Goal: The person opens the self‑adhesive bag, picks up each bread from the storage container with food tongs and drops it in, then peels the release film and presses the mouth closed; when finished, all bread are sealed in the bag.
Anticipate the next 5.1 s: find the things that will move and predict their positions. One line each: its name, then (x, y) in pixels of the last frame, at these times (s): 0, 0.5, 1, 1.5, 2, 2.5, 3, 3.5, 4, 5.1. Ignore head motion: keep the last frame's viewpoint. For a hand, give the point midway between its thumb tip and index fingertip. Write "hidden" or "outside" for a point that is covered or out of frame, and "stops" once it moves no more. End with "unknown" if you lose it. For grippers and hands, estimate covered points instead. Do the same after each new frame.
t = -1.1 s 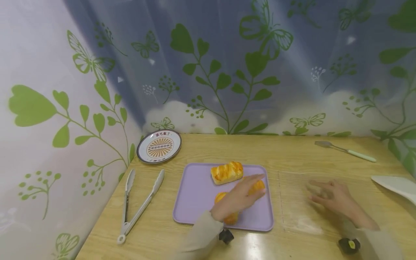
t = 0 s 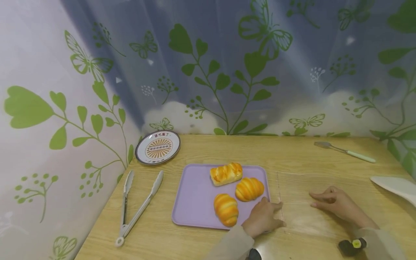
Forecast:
white food tongs: (135, 204) (135, 204) (135, 204) (135, 204) (135, 204) (135, 204) (136, 204) (136, 203) (148, 197) (193, 180)
clear self-adhesive plastic bag: (322, 204) (322, 203) (321, 202) (323, 201) (323, 198) (323, 196) (324, 195) (324, 195) (324, 195) (320, 190)
left hand: (281, 209) (281, 209) (282, 210) (279, 206) (254, 200) (167, 183) (137, 201) (139, 201) (149, 195) (190, 181)
right hand: (307, 195) (308, 196) (309, 202) (318, 193) (323, 187) (323, 186) (324, 186) (322, 187) (322, 187) (319, 178)

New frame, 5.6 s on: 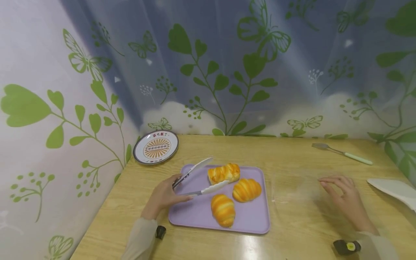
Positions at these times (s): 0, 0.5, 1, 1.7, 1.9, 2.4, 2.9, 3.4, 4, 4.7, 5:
white food tongs: (194, 184) (194, 184) (199, 181) (234, 184) (239, 184) (264, 181) (275, 183) (288, 180) (284, 186) (288, 189) (292, 188)
clear self-adhesive plastic bag: (317, 191) (316, 191) (316, 190) (315, 190) (316, 190) (316, 189) (317, 190) (317, 188) (315, 190) (320, 188) (323, 185)
rectangular golden bread: (224, 174) (224, 173) (232, 168) (274, 181) (279, 182) (301, 184) (310, 185) (316, 182) (318, 194) (323, 193) (339, 192)
left hand: (188, 184) (188, 185) (193, 182) (227, 184) (232, 183) (252, 178) (263, 179) (274, 177) (272, 182) (274, 185) (279, 185)
right hand: (316, 180) (316, 182) (314, 180) (314, 180) (313, 179) (312, 178) (311, 179) (313, 177) (309, 178) stops

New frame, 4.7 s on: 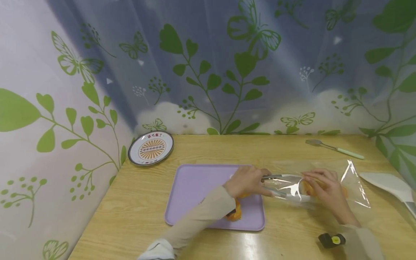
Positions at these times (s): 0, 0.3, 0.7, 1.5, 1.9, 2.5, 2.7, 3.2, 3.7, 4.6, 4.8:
white food tongs: (281, 186) (285, 185) (289, 188) (274, 182) (269, 179) (268, 177) (267, 177) (255, 177) (218, 183) stops
clear self-adhesive plastic bag: (313, 184) (316, 181) (316, 183) (305, 184) (304, 181) (303, 181) (303, 181) (306, 181) stops
rectangular golden bread: (316, 188) (332, 188) (342, 189) (315, 188) (312, 188) stops
left hand: (268, 182) (273, 182) (276, 186) (263, 180) (260, 177) (260, 175) (258, 177) (248, 177) (214, 185) stops

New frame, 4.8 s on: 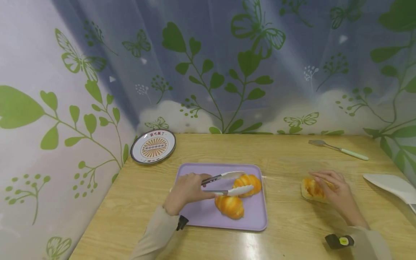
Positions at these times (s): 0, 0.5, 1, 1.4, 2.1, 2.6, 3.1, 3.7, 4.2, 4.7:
white food tongs: (221, 185) (225, 172) (250, 172) (260, 182) (260, 176) (254, 179) (260, 177) (262, 180) (260, 178) (238, 179)
golden croissant: (247, 185) (256, 170) (277, 174) (289, 187) (283, 176) (282, 178) (290, 176) stops
left hand: (215, 185) (218, 173) (240, 170) (251, 178) (250, 174) (244, 179) (252, 177) (252, 180) (250, 180) (231, 181)

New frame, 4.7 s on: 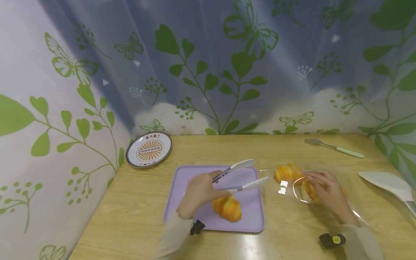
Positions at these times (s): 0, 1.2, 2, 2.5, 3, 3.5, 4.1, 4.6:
white food tongs: (234, 181) (200, 201) (199, 197) (201, 196) (202, 195) stops
golden croissant: (228, 207) (233, 191) (236, 189) stops
left hand: (228, 182) (194, 200) (195, 195) (196, 195) stops

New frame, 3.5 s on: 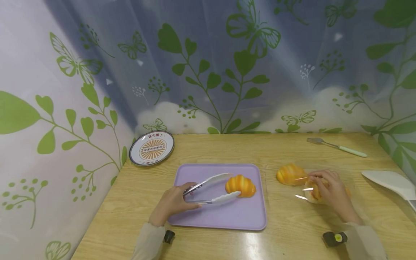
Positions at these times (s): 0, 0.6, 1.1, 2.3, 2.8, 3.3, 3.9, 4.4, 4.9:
white food tongs: (205, 194) (204, 195) (207, 194) (220, 182) (213, 186) (222, 184) (248, 185) (246, 186) (251, 187)
golden croissant: (240, 186) (240, 187) (240, 186) (251, 174) (244, 180) (256, 175) (286, 184) (287, 187) (290, 190)
left hand: (200, 193) (199, 194) (201, 193) (214, 183) (206, 186) (215, 184) (240, 185) (237, 186) (241, 185)

